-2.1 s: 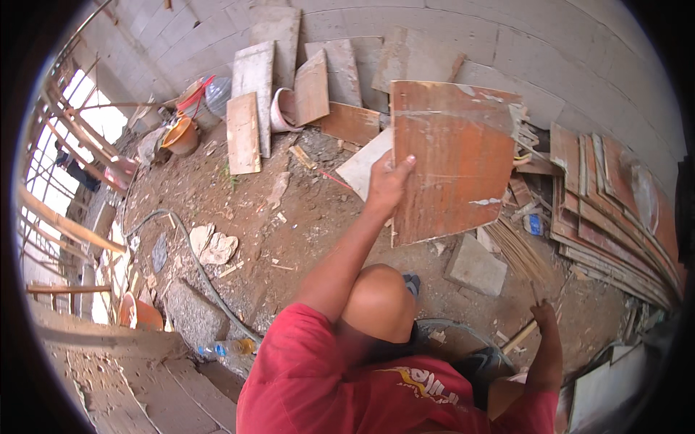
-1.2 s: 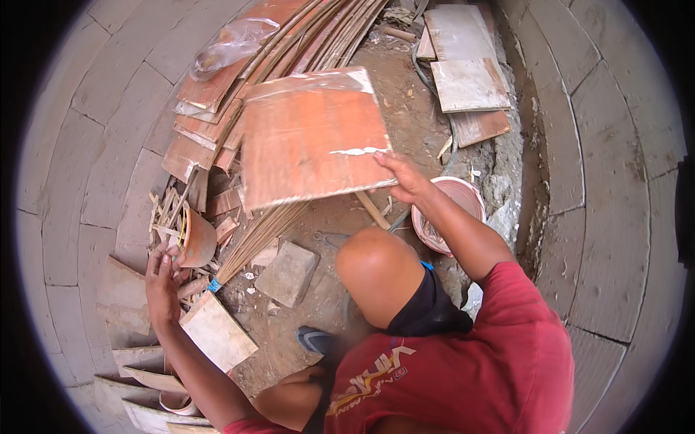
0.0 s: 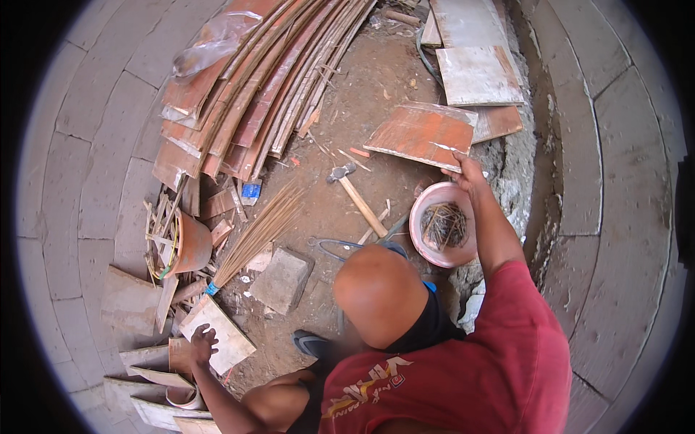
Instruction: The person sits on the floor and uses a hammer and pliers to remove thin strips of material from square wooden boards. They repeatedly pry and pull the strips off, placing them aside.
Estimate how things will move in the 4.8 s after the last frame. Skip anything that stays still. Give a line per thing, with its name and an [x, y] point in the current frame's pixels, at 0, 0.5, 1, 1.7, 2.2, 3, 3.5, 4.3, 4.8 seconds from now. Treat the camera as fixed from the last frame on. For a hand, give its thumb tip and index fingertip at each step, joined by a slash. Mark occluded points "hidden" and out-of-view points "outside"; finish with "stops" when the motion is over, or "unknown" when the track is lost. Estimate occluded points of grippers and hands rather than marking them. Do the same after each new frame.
orange plywood board with white paint streak: [424, 135] [387, 112] [378, 116] [378, 116] [378, 116] hidden hidden hidden hidden
whitish square plywood board: [479, 75] [479, 75] [479, 75] [479, 75] [479, 71] [375, 113] stops
small orange-brown plywood board: [496, 122] [496, 122] [496, 122] [496, 122] [496, 122] [496, 122] [492, 115] [366, 109] [366, 109]
left hand: [212, 331]/[209, 326] [213, 328]/[209, 323] [179, 271]/[175, 263] [209, 165]/[191, 146] [209, 164]/[188, 150] [209, 164]/[188, 153] [212, 162]/[190, 149] [218, 154]/[195, 145] [198, 247]/[189, 241]
right hand: [456, 151]/[451, 150] [433, 129]/[424, 130] [428, 147]/[435, 154] [458, 104]/[467, 118] [473, 88]/[472, 94] [442, 134]/[449, 149] [501, 134]/[500, 139] [376, 159]/[376, 164] [333, 157]/[340, 159]

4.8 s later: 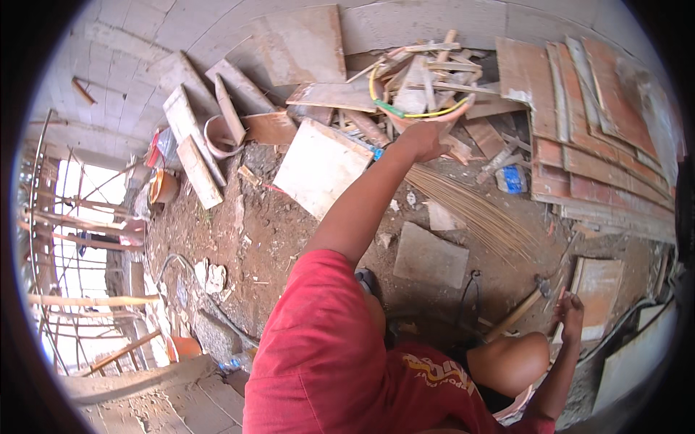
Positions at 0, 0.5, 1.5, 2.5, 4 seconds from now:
square plywood board with one white and one brown face: [320, 168] [333, 170] [335, 172] [314, 188] [372, 276]
long metal pincer pliers with blue handles: [470, 298] [470, 298] [470, 298] [470, 298] [484, 273]
left hand: [450, 149]/[446, 126] [288, 181]/[279, 177] [288, 164]/[278, 160] [288, 178]/[287, 169] [373, 263]/[372, 238]
right hand: [565, 294]/[563, 296] [464, 247]/[468, 240] [479, 291]/[489, 288] [477, 316]/[497, 312] [468, 280]/[470, 277]

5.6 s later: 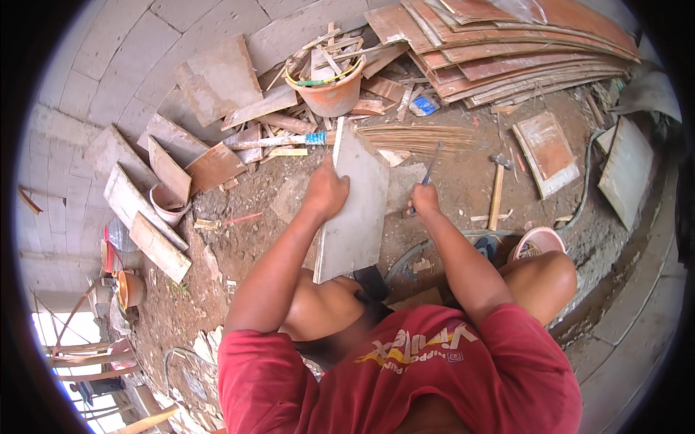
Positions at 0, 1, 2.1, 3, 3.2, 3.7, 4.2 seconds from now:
square plywood board with one white and one brown face: [354, 204] [357, 179] [330, 186] [326, 181] [328, 180] [332, 166] [398, 167]
long metal pincer pliers with blue handles: [427, 177] [457, 165] [427, 200] [415, 190] [413, 189] [400, 213] [408, 210]
left hand: [346, 179]/[332, 162] [345, 176]/[349, 155] [322, 201]/[340, 195] [322, 203]/[338, 201] [323, 201]/[339, 198] [337, 168]/[329, 146] [390, 185]/[396, 161]
right hand: [411, 185]/[411, 192] [447, 175]/[443, 178] [459, 202]/[431, 186] [438, 173]/[412, 168] [429, 174]/[428, 166] [416, 206]/[428, 201] [426, 206]/[431, 203]

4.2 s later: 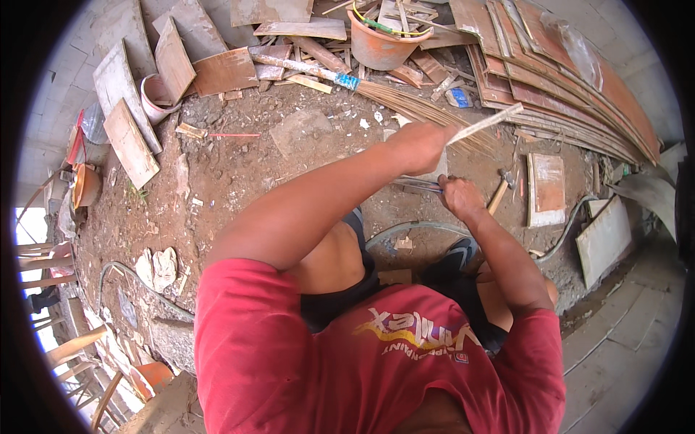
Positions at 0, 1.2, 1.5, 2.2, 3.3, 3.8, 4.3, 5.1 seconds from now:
square plywood board with one white and one brown face: [447, 141] [441, 127] [442, 123] [447, 120] [400, 104] [406, 105] [409, 103] [453, 131]
long metal pincer pliers with blue handles: [421, 186] [407, 196] [404, 193] [417, 187] [409, 195] [414, 193] [418, 189] [428, 187]
left hand: [434, 154]/[446, 134] [430, 128]/[442, 108] [428, 123]/[440, 109] [431, 132]/[439, 118] [393, 101]/[392, 76] [402, 105]/[400, 88] [408, 106]/[406, 90] [463, 150]/[468, 130]
right hand: [441, 189]/[446, 187] [414, 217]/[413, 195] [415, 214]/[415, 190] [443, 197]/[433, 192] [430, 216]/[421, 194] [436, 213]/[430, 188] [439, 202]/[438, 185] [456, 175]/[457, 178]

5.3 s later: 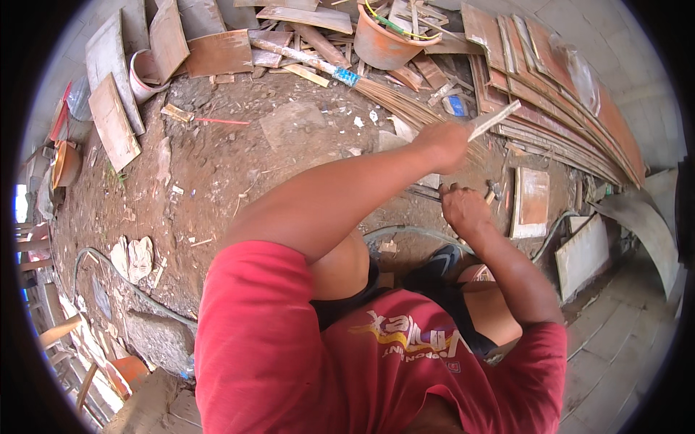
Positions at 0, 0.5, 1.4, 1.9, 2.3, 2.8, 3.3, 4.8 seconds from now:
square plywood board with one white and one brown face: [462, 139] [442, 119] [431, 112] [433, 111] [434, 112] [475, 141] [427, 128] [413, 99]
long metal pincer pliers with blue handles: [427, 193] [407, 197] [407, 198] [410, 193] [412, 192] [482, 225] [534, 251] [463, 213]
left hand: [454, 149]/[463, 132] [439, 125]/[445, 102] [427, 112]/[431, 97] [427, 112]/[431, 95] [430, 113]/[432, 99] [462, 161]/[475, 139] [428, 135]/[440, 103] [422, 95]/[416, 87]
right hand: [449, 199]/[446, 193] [427, 217]/[426, 208] [420, 224]/[423, 200] [434, 209]/[434, 186] [436, 207]/[437, 192] [454, 176]/[457, 180] [536, 266]/[536, 268] [473, 224]/[472, 223]

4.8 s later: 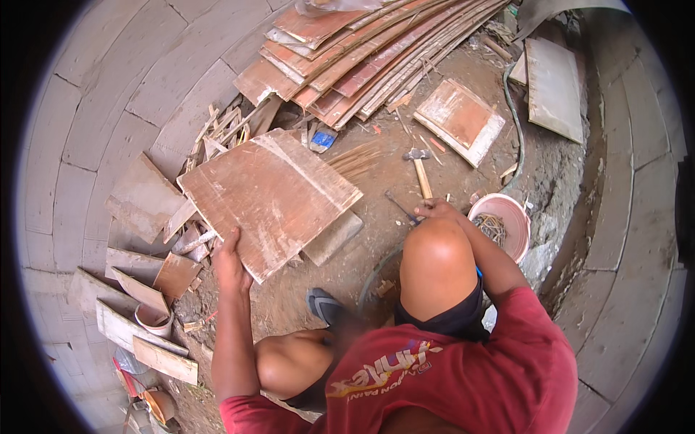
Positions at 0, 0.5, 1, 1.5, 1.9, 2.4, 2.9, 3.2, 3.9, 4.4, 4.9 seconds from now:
square plywood board with one white and one brown face: [269, 201] [384, 132] [440, 147] [420, 128] [464, 108] [458, 118] stops
left hand: [238, 229]/[239, 220] [383, 140]/[373, 131] [392, 166]/[390, 166] [342, 181]/[346, 178] [329, 184]/[333, 180] [322, 179]/[328, 176] outside/[226, 429] outside [153, 242]/[152, 231] [142, 183]/[129, 172] [139, 181]/[127, 173]
right hand: [416, 211]/[422, 205] [448, 156]/[422, 157] [456, 139]/[449, 141] [465, 106]/[460, 109] [494, 120]/[487, 115] [495, 154]/[503, 164] [458, 173]/[461, 168] [376, 187]/[380, 164] [335, 246]/[322, 229] [337, 247]/[324, 232] [338, 252]/[325, 236]

